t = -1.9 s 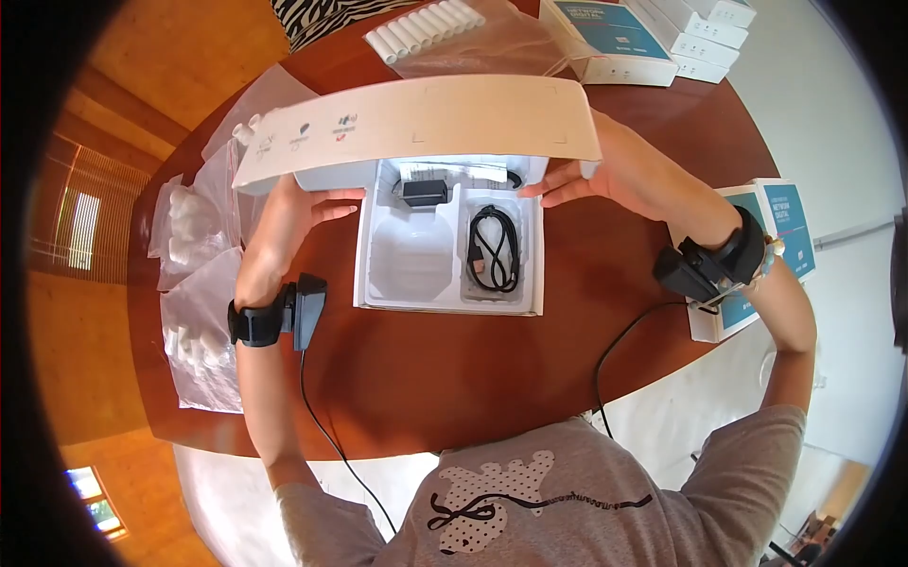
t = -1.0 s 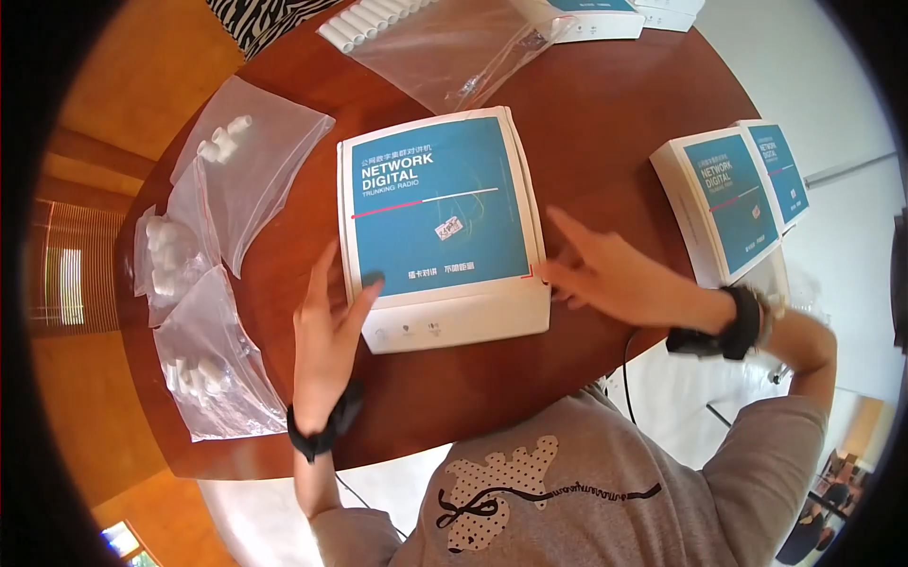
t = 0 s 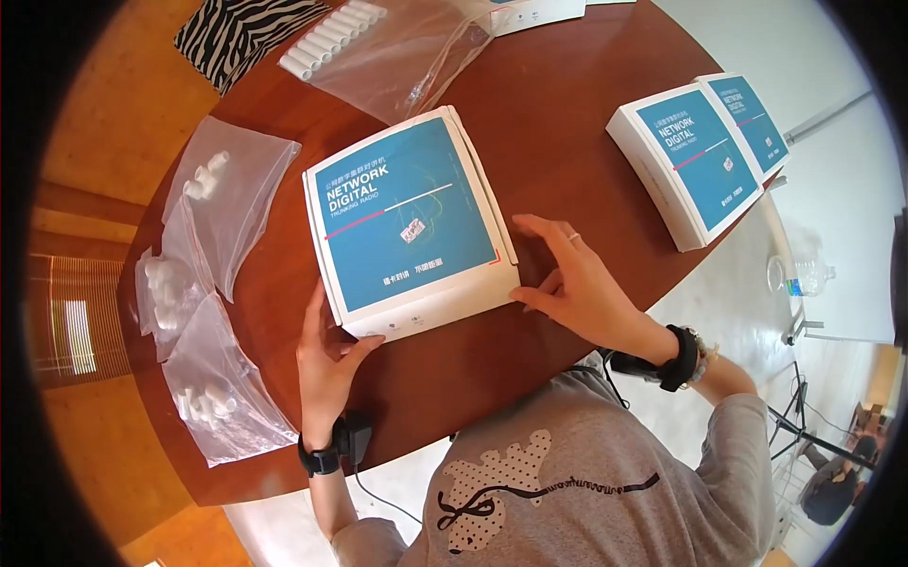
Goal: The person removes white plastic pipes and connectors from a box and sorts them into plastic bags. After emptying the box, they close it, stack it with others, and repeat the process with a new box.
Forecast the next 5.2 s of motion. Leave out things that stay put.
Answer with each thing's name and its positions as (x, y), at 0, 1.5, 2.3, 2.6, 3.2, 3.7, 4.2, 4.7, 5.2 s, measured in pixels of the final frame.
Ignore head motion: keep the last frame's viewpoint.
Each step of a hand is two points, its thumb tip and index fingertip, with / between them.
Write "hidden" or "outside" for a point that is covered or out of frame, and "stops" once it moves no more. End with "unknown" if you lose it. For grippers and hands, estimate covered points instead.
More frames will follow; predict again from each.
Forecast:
teal and white cardboard box: (409, 227) (757, 101) stops
teal and white cardboard box: (536, 11) (536, 11) outside outside (509, 37) (415, 267) (369, 290) (374, 285) (388, 284)
bunch of white plastic pipes: hidden hidden hidden hidden hidden hidden (358, 246) (337, 245) (354, 247)
left hand: (376, 336)/(322, 270) (437, 260)/(459, 219) (385, 254)/(391, 220) (524, 75)/(485, 46) (490, 76)/(465, 29) (354, 380)/(296, 325) (150, 375)/(150, 364) (118, 300)/(116, 301) (122, 308)/(122, 314)
right hand: (521, 291)/(522, 216) (746, 135)/(759, 106) outside outside (579, 74)/(592, 69) (539, 278)/(507, 203) (448, 210)/(371, 128) (367, 258)/(348, 213) (367, 293)/(364, 234)

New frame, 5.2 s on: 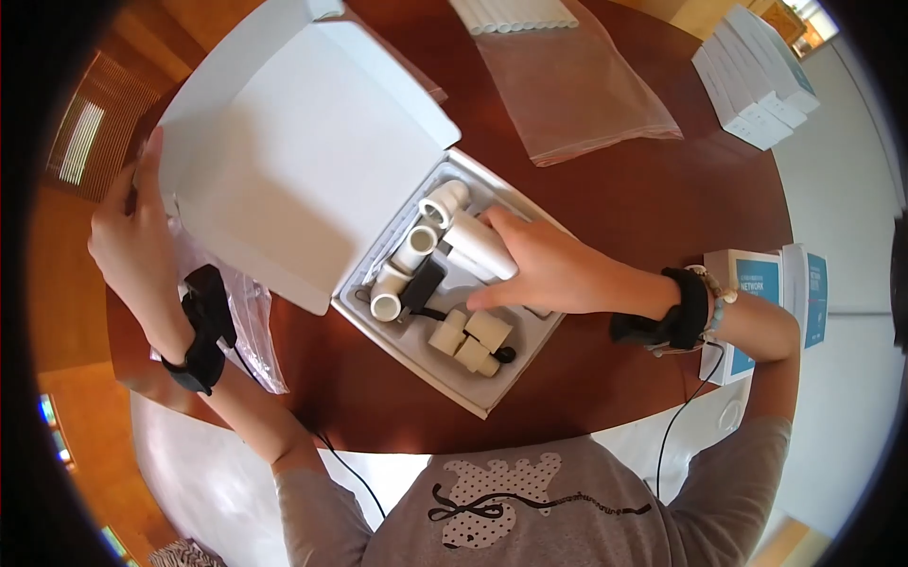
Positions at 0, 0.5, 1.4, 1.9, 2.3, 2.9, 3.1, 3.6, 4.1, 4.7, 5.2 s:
teal and white cardboard box: (451, 281) (474, 288) stops
bunch of white plastic pipes: (484, 249) (676, 197) (593, 31) (566, 10) (567, 7) (575, 6) (575, 6) (571, 6) (567, 6) (561, 2) hidden
clear zip bag of white pipes: (567, 78) (566, 68) (569, 59) (559, 50) (561, 47) (567, 41) (564, 42) (566, 39) (567, 39) (565, 39) (553, 66)
left hand: (150, 153)/(144, 158) (629, 171)/(622, 137) (632, 57)/(647, 50) (627, 67)/(645, 54) (631, 66)/(646, 60) (630, 71)/(646, 61) (633, 71)/(644, 63) (627, 73)/(647, 64) (626, 72)/(649, 60) (630, 77)/(642, 67) (565, 88)/(522, 72)
right hand: (475, 304)/(488, 237) (664, 173)/(645, 176) (596, 66)/(586, 56) (569, 46)/(561, 41) (570, 43)/(562, 39) (572, 41)/(565, 38) (574, 43)/(566, 39) (564, 37)/(558, 35) (558, 35)/(551, 34) (559, 49)/(553, 49) (590, 141)/(583, 140)

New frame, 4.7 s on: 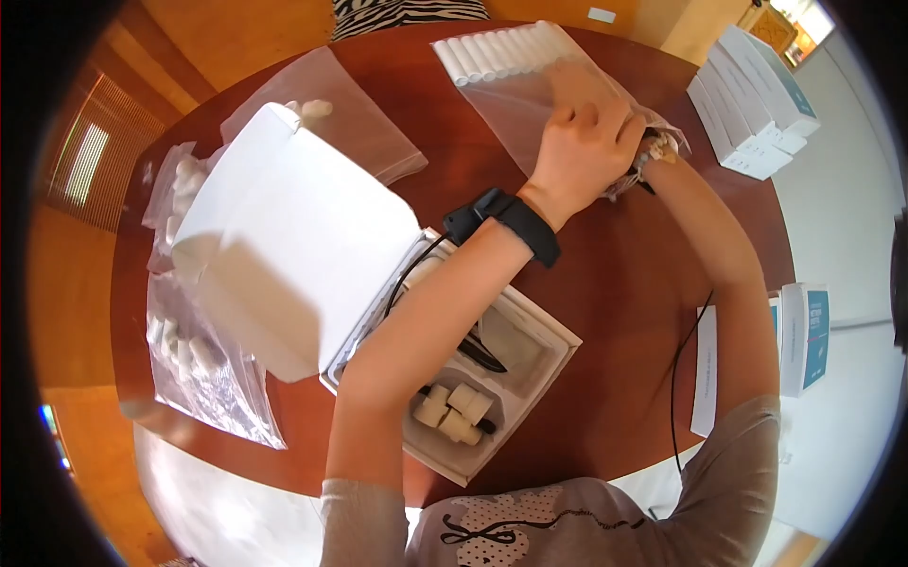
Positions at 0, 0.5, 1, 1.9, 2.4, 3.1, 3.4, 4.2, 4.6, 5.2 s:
teal and white cardboard box: (457, 361) (457, 361) (453, 343) (468, 350) stops
clear zip bag of white pipes: (546, 96) (484, 70) stops
clear zip bag of elbow connectors: (177, 191) (177, 191) (177, 191) (177, 191) (177, 191) (177, 191) (177, 191) (177, 191) (185, 220) (178, 228)
white plastic tee connector: hidden hidden (398, 322) (448, 298) (261, 401) (200, 367) stops
white plastic elbow connector: hidden hidden hidden hidden hidden (495, 334) (497, 339) (380, 334) (230, 238) (172, 222)
white plastic elbow connector: hidden hidden (392, 324) (392, 324) (392, 324) (392, 324) (394, 315) (407, 264) (296, 187) hidden
left hand: (618, 135)/(631, 123) (529, 196)/(484, 175) (364, 388)/(349, 382) (246, 385)/(216, 374) (185, 398)/(182, 390) (278, 372)/(266, 349) (401, 320)/(418, 295) (373, 313)/(360, 280) (237, 220)/(216, 203) (132, 219)/(128, 204)
right hand: (545, 99)/(540, 98) (576, 208)/(568, 206) (424, 325)/(408, 301) (477, 308)/(449, 289) (236, 398)/(260, 388) (454, 272)/(438, 248) (513, 324)/(485, 297) (427, 200)/(371, 250) (247, 144)/(240, 182) (165, 256)/(175, 259)

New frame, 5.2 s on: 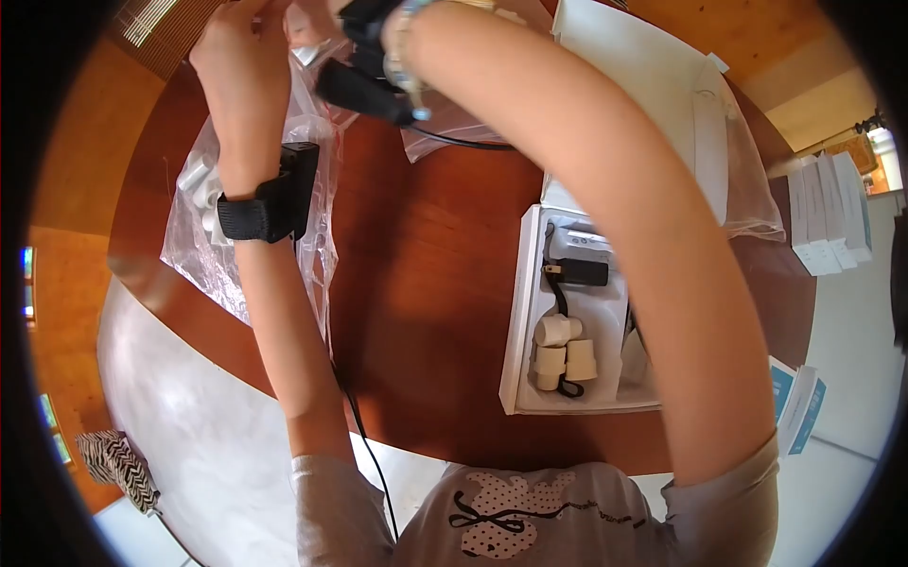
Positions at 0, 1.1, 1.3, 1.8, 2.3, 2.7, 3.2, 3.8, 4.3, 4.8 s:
teal and white cardboard box: (596, 312) (596, 312) (596, 312) (596, 312) (596, 312) (596, 312) (596, 312) (596, 312) (619, 337) (628, 337)
clear zip bag of elbow connectors: (301, 57) (327, 61) stops
clear zip bag of threaded adapters: (454, 120) (454, 120) (537, 59) (510, 60) (511, 56) (450, 49) outside outside (622, 170) (622, 170)
bunch of white threaded adapters: (562, 352) (582, 388) (579, 388) (660, 295) (487, 23) (476, 32) (518, 2) outside hidden hidden
left hand: (276, 2)/outside (663, 244)/(644, 212) (532, 133)/(538, 83) (494, 97)/(484, 78) outside (373, 58)/(383, 24) unknown
right hand: (269, 80)/(278, 91) (607, 385)/(601, 373) (609, 398)/(590, 383) (656, 335)/(647, 299) outside (529, 80)/(554, 70) unknown

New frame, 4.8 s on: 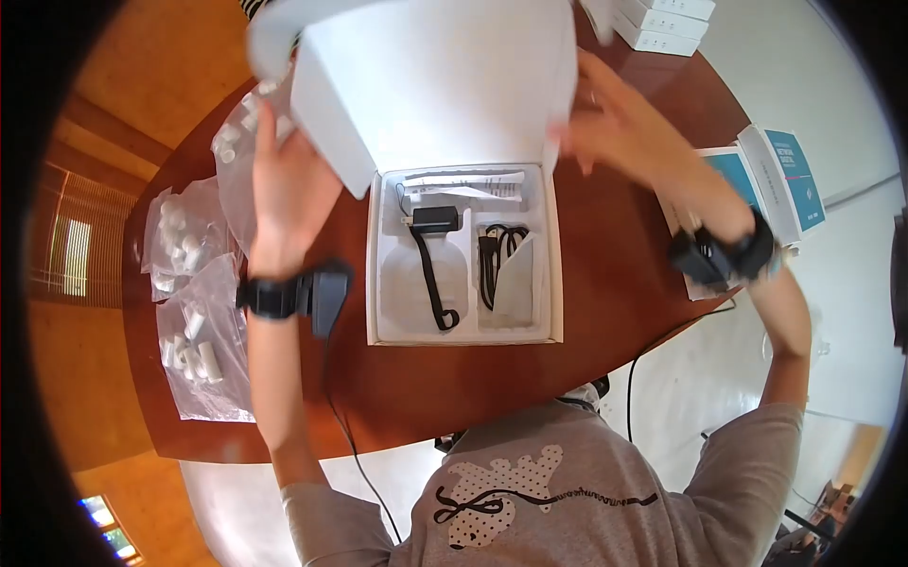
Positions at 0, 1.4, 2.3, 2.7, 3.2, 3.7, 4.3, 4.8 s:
teal and white cardboard box: (464, 252) (453, 319) (480, 326) (495, 375) (489, 347) (480, 290) (476, 292) (476, 259)
left hand: (261, 100)/(345, 85) (229, 461)/(282, 308) (399, 312)/(378, 264) (418, 354)/(399, 300) (404, 416)/(421, 367) (424, 390)/(387, 346) (425, 410)/(397, 368) (438, 369)/(405, 324)
right hand: (545, 124)/(540, 70) (562, 355)/(559, 261) (569, 278)/(584, 211) (560, 284)/(558, 228) (598, 327)/(577, 285) (584, 314)/(596, 269) (582, 371)/(595, 317) (571, 329)/(570, 268)

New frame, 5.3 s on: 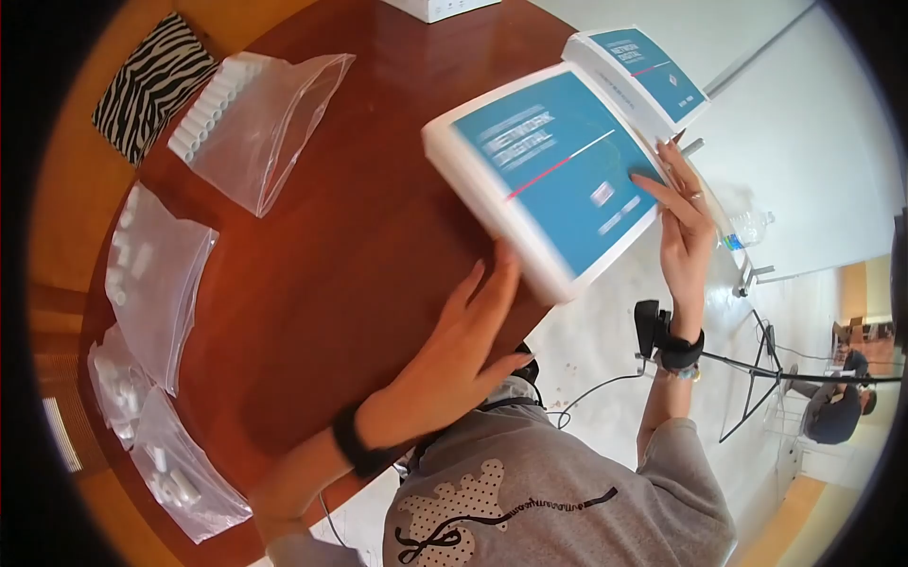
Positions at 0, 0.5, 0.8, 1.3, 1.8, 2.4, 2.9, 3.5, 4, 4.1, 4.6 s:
teal and white cardboard box: (550, 173) (574, 125) (524, 105) stops
teal and white cardboard box: hidden hidden outside outside (327, 321) (258, 358) (255, 377) (245, 381) stops
left hand: (524, 359)/(511, 248) (553, 292)/(544, 199) (347, 315)/(349, 265) (205, 365)/(191, 329) (316, 508)/(198, 404) (116, 439)/(90, 423) (89, 423)/(71, 428) unknown
right hand: (666, 209)/(646, 170) (662, 109)/(630, 94) outside outside (287, 451)/(238, 450) (105, 400)/(80, 415) (225, 369)/(213, 344) (245, 359)/(212, 326) (240, 358)/(226, 338) (246, 359)/(230, 340) (240, 344)/(215, 331)

